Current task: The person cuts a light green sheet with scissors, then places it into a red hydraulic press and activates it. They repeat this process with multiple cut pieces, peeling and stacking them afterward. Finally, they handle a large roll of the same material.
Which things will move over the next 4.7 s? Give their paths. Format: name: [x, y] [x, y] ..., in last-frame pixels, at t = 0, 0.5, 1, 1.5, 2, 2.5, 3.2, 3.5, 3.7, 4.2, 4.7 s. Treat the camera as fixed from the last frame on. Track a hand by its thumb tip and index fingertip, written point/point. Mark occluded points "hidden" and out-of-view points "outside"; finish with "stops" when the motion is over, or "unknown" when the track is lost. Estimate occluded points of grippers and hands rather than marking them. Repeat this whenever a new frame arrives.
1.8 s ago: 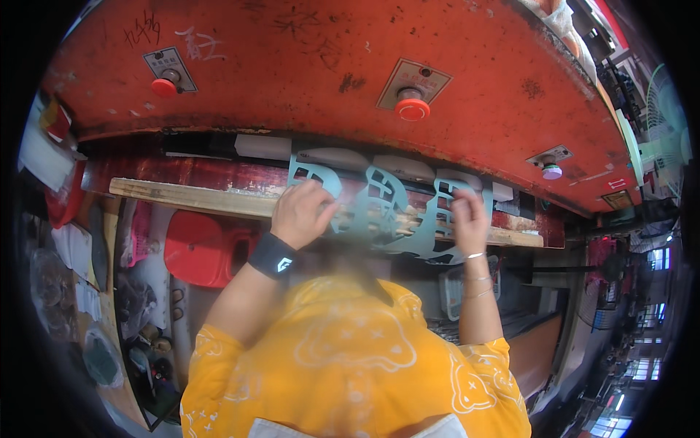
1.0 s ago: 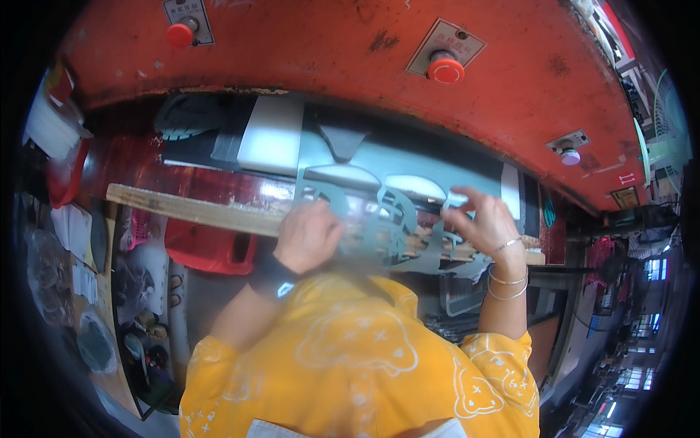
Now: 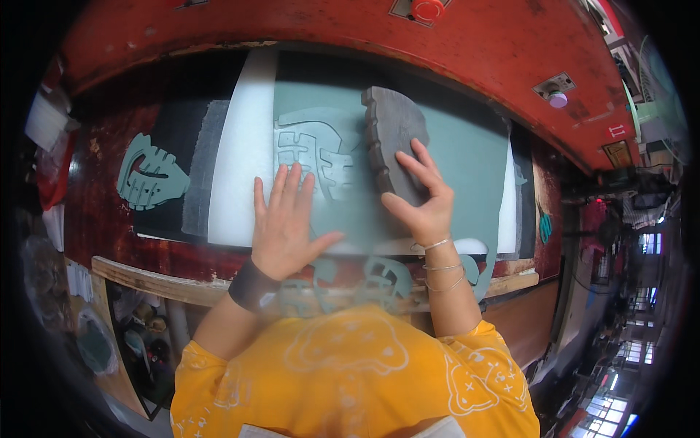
large light green sheet: [366, 197] [366, 197] [394, 221] [386, 231] [389, 220] [408, 183] [408, 183] [408, 183] [406, 189] [396, 229] [384, 234]
gray cutting die: [396, 145] [395, 146] [387, 204] [387, 204] [387, 204] [397, 152] [464, 164] [461, 167] [457, 181] hidden hidden
dark red sliding press table with wooden edge: [170, 263] [170, 263] [195, 270] [203, 282] [205, 288] [210, 260] [210, 260] [210, 260] [213, 264] [226, 292] [229, 304]
left hand: [336, 233]/[307, 178] [324, 221]/[304, 174] [353, 291]/[354, 283] [351, 276]/[343, 260] [357, 283]/[350, 266] [392, 194]/[356, 144] [390, 218]/[381, 177] [389, 217]/[384, 185] [390, 278]/[393, 270] [383, 280]/[380, 278] [381, 278]/[375, 278]
right hand: [387, 201]/[397, 157] [386, 197]/[400, 158] [576, 169]/[598, 180] [409, 287]/[420, 263] [415, 297]/[424, 270] [368, 200]/[388, 155] [445, 204]/[458, 171] [448, 199]/[462, 169] [521, 175]/[548, 165] [539, 240]/[561, 234] [438, 281]/[445, 264]

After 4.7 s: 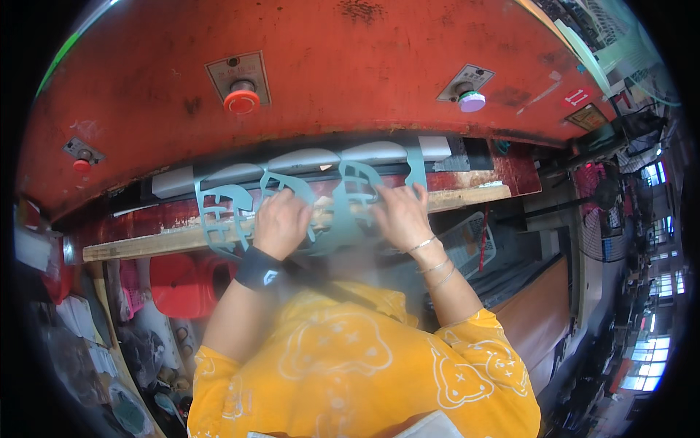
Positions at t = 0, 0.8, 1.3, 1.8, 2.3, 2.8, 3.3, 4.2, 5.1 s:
large light green sheet: [312, 175] [333, 91] stops
gray cutting die: hidden [362, 98] [421, 96] [470, 133] stops
dark red sliding press table with wooden edge: [159, 228] [167, 186] stops
left hand: [307, 208]/[302, 210] [350, 131]/[329, 94] [336, 151]/[328, 117] [207, 193]/[198, 177] [312, 165]/[322, 144] [364, 175]/[383, 138] [378, 140]/[372, 138] [361, 85]/[367, 100] [367, 102]/[366, 96]
right hand: [378, 208]/[380, 187] [349, 137]/[359, 106] [441, 115]/[431, 103] [464, 157]/[471, 136] [396, 118]/[397, 107] [404, 123]/[402, 119] [385, 190]/[391, 180] [390, 103]/[401, 105] [384, 89]/[389, 109]

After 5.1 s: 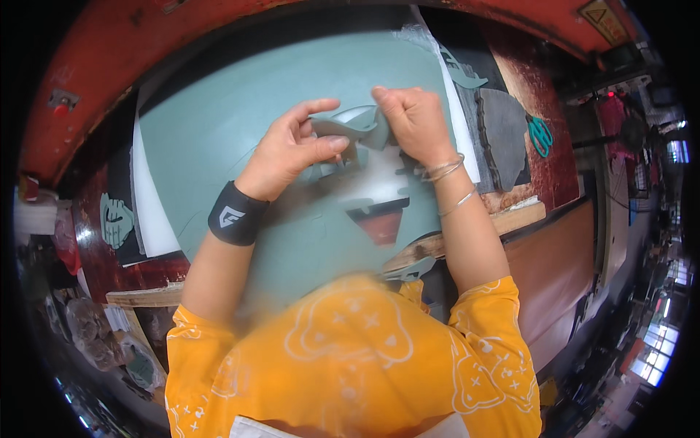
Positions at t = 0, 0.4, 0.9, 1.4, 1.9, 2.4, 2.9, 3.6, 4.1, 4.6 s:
green slotted cutout pieces: [348, 129] [340, 132] [337, 131] [332, 132] [354, 127] [333, 117] [357, 114] [361, 155] [365, 156] [365, 139]
left hand: [340, 137]/[343, 113] [342, 120]/[352, 129] [333, 97]/[343, 114] [332, 92]/[339, 104] [344, 85]/[346, 97] [325, 69]/[337, 85] [335, 60]/[337, 74] [394, 242]/[385, 215] [356, 162]/[352, 166] [345, 152]/[347, 141]
right hand: [371, 93]/[384, 119] [338, 154]/[379, 156] [355, 126]/[362, 136] [347, 132]/[372, 144] [387, 162]/[406, 178] [342, 118]/[363, 132] [377, 162]/[392, 174] [388, 162]/[384, 138] [376, 141]/[381, 152] [383, 97]/[381, 106]

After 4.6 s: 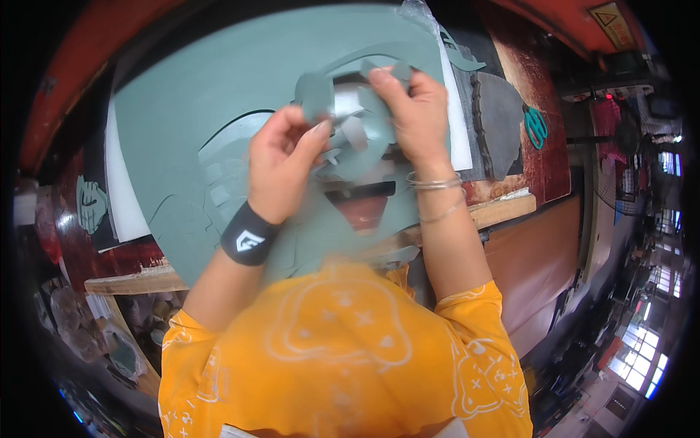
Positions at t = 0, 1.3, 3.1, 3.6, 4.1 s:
large light green sheet: [268, 93] [268, 93] [268, 93] [275, 81] [181, 119]
green slotted cutout pieces: [350, 115] [336, 115] [255, 175] [197, 150] [180, 196]
left hand: [327, 127]/[329, 115] [329, 147]/[324, 147] [281, 261]/[293, 226] [126, 140]/[153, 113] [139, 159]/[185, 140]
right hand: [373, 68]/[370, 79] [363, 67]/[376, 78] [326, 223]/[324, 244] [319, 235]/[329, 225] [196, 220]/[237, 199]

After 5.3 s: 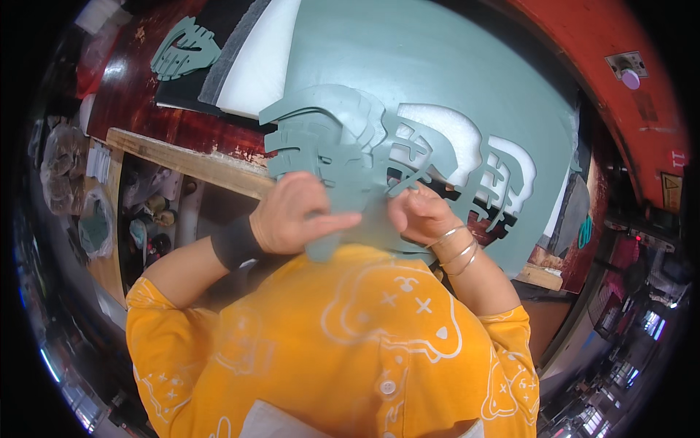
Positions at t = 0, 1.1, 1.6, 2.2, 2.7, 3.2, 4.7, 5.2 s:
large light green sheet: [427, 93] [440, 83] [446, 72] [423, 45] [423, 45] [423, 45] [525, 115] [483, 154]
white cutting board: [260, 66] [260, 66] [260, 66] [260, 66] [260, 66] [260, 66] [256, 31] [403, 39]
green slotted cutout pieces: [323, 148] [232, 20] [239, 4] [166, 7] [155, 24] [181, 48] stops
left hand: [321, 224]/[354, 214] outside outside unknown
right hand: [405, 207]/[393, 223] [307, 206]/[338, 201] [298, 124]/[321, 121] [307, 72]/outside [362, 76]/[359, 36] [554, 214]/[565, 202] [590, 236]/[583, 218] [579, 219]/[574, 195]

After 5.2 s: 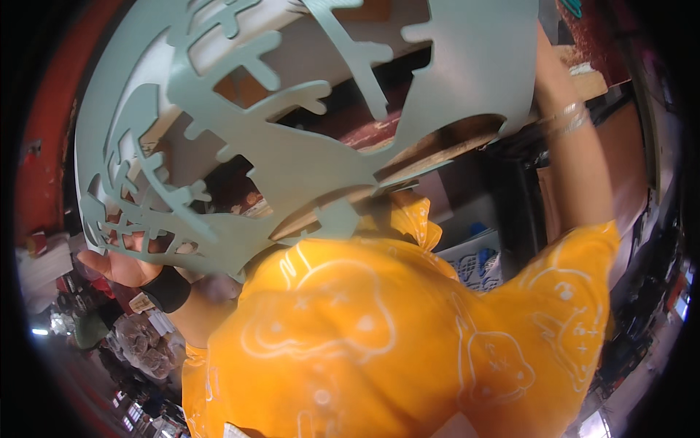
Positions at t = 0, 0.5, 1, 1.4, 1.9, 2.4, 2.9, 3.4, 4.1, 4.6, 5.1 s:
large light green sheet: [241, 66] [263, 67] [256, 53] [267, 60] [264, 60] [227, 71] [214, 80] [232, 74] [254, 62] [232, 89] [221, 80]
white cutting board: [137, 93] [148, 77] [134, 94] [108, 193] [127, 216] [100, 198] [93, 211] [99, 201] [107, 197] [99, 207] [156, 173]
right hand: outside [406, 41]/[386, 6] [410, 61]/[386, 15] [496, 58]/[502, 22] [505, 26]/outside [490, 17]/[490, 6] [507, 26]/[502, 13] [509, 65]/[504, 20] [497, 67]/[495, 35] [508, 70]/[507, 45] [524, 59]/[517, 39]

